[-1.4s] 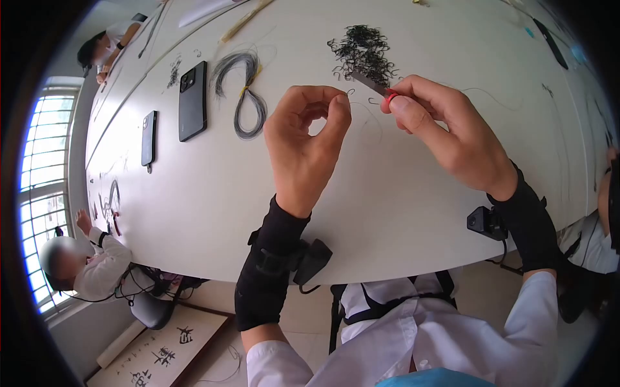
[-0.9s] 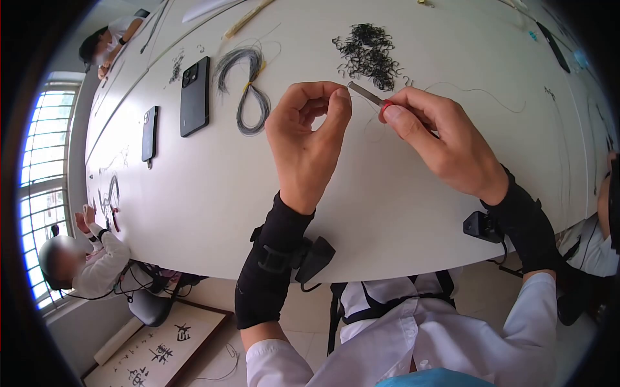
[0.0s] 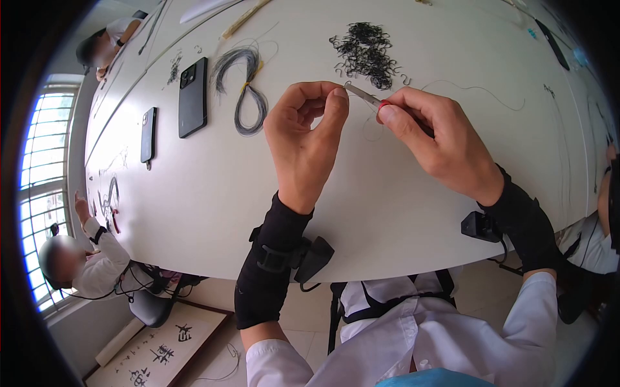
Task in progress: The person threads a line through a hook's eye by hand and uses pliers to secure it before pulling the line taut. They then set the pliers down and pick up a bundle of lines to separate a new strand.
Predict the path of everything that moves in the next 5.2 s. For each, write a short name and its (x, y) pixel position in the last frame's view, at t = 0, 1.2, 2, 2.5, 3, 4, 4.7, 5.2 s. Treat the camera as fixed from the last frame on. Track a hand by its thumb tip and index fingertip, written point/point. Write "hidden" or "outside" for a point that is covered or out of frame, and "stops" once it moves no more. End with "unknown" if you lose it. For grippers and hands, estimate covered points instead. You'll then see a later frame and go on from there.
red and black pliers: (385, 106) (388, 108) (397, 97) (407, 82) (403, 88) stops
black fishing hook with tied line: (347, 85) (349, 86) (349, 88) (384, 110) stops
left hand: (341, 91)/(339, 93) (336, 93)/(345, 97) (341, 95)/(348, 101) (368, 109)/(374, 113) (376, 119)/(373, 110) stops
right hand: (386, 114)/(392, 123) (387, 115)/(394, 124) (393, 113)/(396, 111) (400, 106)/(393, 93) (396, 111)/(390, 99) (396, 112)/(387, 99) (396, 112)/(389, 102) (394, 113)/(389, 104)

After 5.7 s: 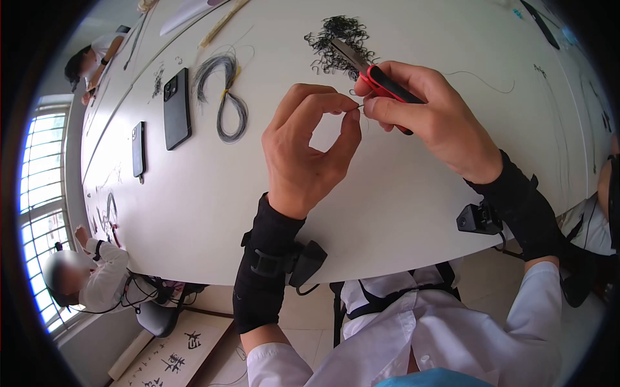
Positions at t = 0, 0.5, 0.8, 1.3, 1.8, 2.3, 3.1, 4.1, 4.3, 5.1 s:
red and black pliers: (378, 78) (378, 79) (378, 81) (378, 81) (380, 73) (357, 100) (386, 61) (378, 70) (387, 93) (373, 94)
black fishing hook with tied line: (360, 105) (361, 106) (361, 106) (361, 107) (360, 93) (357, 93) (354, 93) (358, 101) (337, 91) (325, 85)
left hand: (348, 116)/(349, 104) (347, 115)/(350, 104) (347, 113)/(348, 104) (347, 114)/(348, 103) (352, 103)/(355, 101) (343, 96)/(355, 95) (346, 99)/(355, 102) (352, 103)/(358, 105) (332, 95)/(333, 94) (320, 92)/(319, 93)
right hand: (370, 106)/(366, 99) (373, 106)/(363, 102) (375, 105)/(360, 101) (372, 107)/(358, 103) (373, 95)/(369, 67) (366, 118)/(353, 84) (378, 88)/(371, 62) (377, 92)/(370, 76) (383, 88)/(388, 109) (371, 98)/(378, 123)

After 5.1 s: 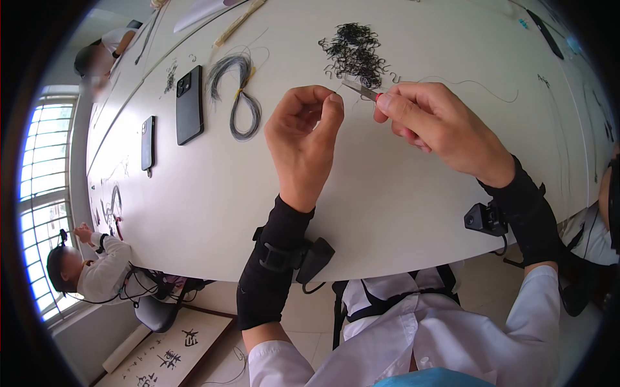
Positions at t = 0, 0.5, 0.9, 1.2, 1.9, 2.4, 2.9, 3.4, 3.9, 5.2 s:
red and black pliers: (383, 100) (398, 157) (405, 171) stops
black fishing hook with tied line: (338, 89) (343, 99) (371, 140) (365, 149) (497, 209) (502, 189) (555, 129) (571, 103) (544, 79) hidden
left hand: (333, 95)/(332, 97) (343, 106)/(334, 99) (367, 153)/(361, 143) (342, 145)/(336, 141) (488, 209)/(492, 205) (492, 190)/(495, 179) (434, 197)/(448, 177) (348, 140)/(353, 132) (344, 137)/(351, 132) (234, 106)/(239, 95)
right hand: (382, 103)/(387, 127) (405, 175)/(405, 151) (399, 182)/(408, 138) (512, 180)/(499, 178) (540, 220)/(542, 195) (509, 205)/(505, 189) unknown

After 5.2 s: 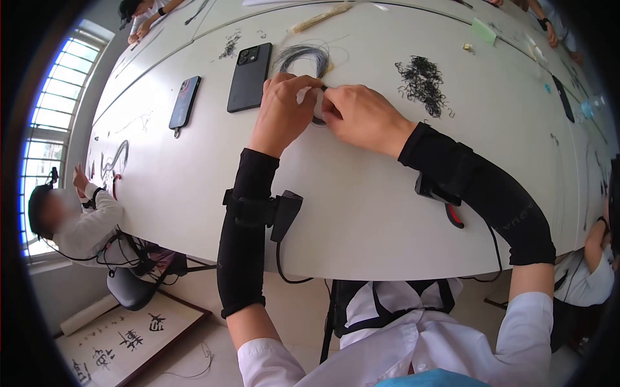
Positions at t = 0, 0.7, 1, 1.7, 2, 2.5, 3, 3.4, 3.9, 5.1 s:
thin strand of fishing line: (324, 90) (546, 56) (493, 92) (455, 99) (511, 66) (490, 70) (479, 77) (480, 79) (477, 80) (449, 95)
small tangled black fishing hooks: hidden hidden hidden hidden hidden hidden hidden (438, 121) (433, 118) (441, 100)
left hand: (311, 91)/(318, 83) (309, 91)/(319, 80) (459, 102)/(458, 128) (465, 118)/(456, 128) (430, 107)/(434, 101) (424, 121)/(428, 117) (431, 122)/(435, 117) (430, 123)/(436, 117) (427, 119)/(430, 113) (439, 98)/(435, 98)
right hand: (331, 111)/(333, 112) (561, 66)/(539, 56) (499, 96)/(495, 97) (467, 100)/(459, 102) (520, 68)/(503, 71) (499, 81)/(484, 81) (488, 87)/(474, 90) (485, 81)/(475, 84) (482, 81)/(474, 87) (453, 94)/(447, 100)

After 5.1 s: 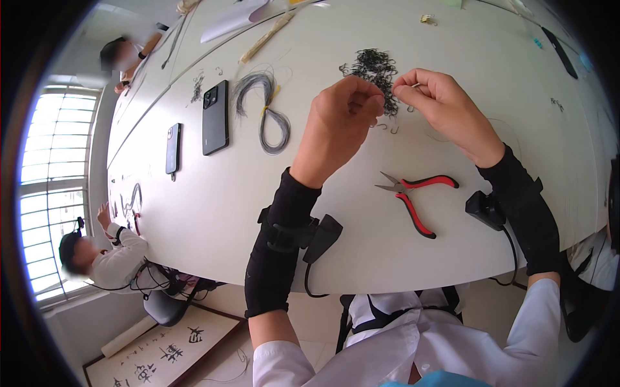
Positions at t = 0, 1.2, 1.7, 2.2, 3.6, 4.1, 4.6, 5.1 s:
thin strand of fishing line: (394, 90) (393, 94) (391, 91) (389, 90) (396, 89) (406, 73) (401, 77) (398, 78)
left hand: (379, 99)/(379, 98) (381, 101)/(381, 97) (383, 107)/(381, 104) (383, 102)/(381, 100) (387, 102)/(382, 94) (366, 120)/(371, 109) (367, 123)/(365, 116) (361, 122)/(357, 113)
right hand: (396, 89)/(395, 96) (396, 94)/(398, 108) (393, 91)/(391, 98) (392, 92)/(391, 97) (397, 91)/(398, 94) (408, 73)/(409, 76) (403, 79)/(405, 83) (401, 81)/(403, 85)

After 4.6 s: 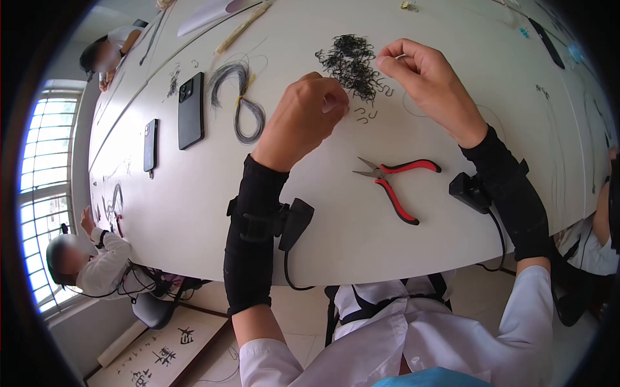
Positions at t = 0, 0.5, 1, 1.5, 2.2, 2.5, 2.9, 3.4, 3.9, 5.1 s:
thin strand of fishing line: (378, 60) (375, 61) (372, 69) (369, 77) (368, 69) (366, 72) (365, 72) (364, 70) (363, 75) (363, 78)
small black fishing hook: (347, 109) (347, 109) (345, 106) (358, 91) (365, 76) (363, 73) (362, 69) (360, 68) (361, 70) (360, 74)
left hand: (344, 107)/(341, 100) (336, 107)/(333, 97) (338, 106)/(333, 106) (352, 92)/(347, 88) (359, 77)/(355, 81) (359, 73)/(360, 80) (356, 70)/(363, 75) (352, 68)/(358, 73) (354, 69)/(362, 76) (353, 73)/(361, 76)

